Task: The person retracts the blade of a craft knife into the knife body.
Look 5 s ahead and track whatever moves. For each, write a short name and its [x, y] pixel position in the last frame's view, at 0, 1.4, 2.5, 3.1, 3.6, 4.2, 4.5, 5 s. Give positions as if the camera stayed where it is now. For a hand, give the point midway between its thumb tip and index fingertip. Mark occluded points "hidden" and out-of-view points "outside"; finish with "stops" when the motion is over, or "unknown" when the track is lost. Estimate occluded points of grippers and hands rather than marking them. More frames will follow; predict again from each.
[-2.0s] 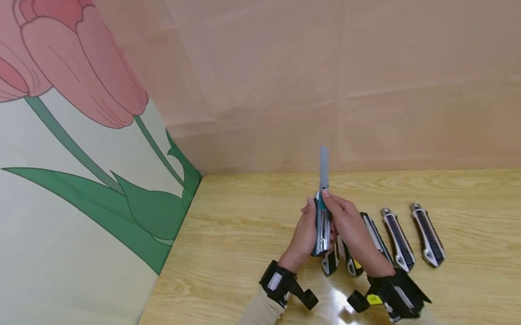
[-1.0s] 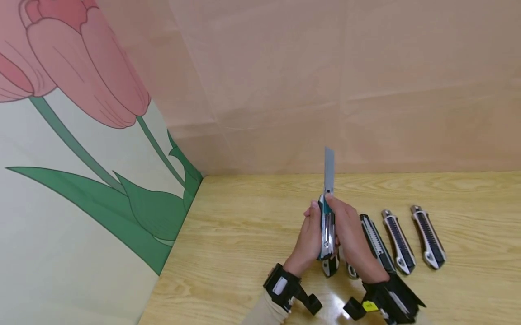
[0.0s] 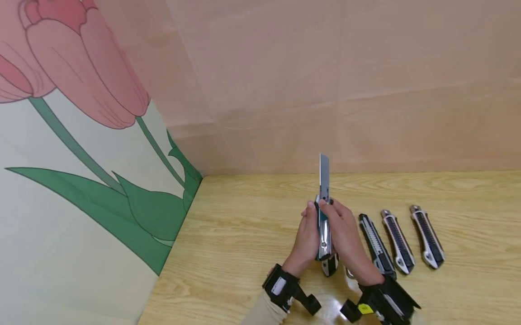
teal and silver craft knife: [324, 227] [320, 225] [316, 223] [315, 223] [315, 222] stops
left hand: [334, 204] [330, 207] [327, 199] [327, 202] [327, 204] [327, 202] [324, 198] [323, 200]

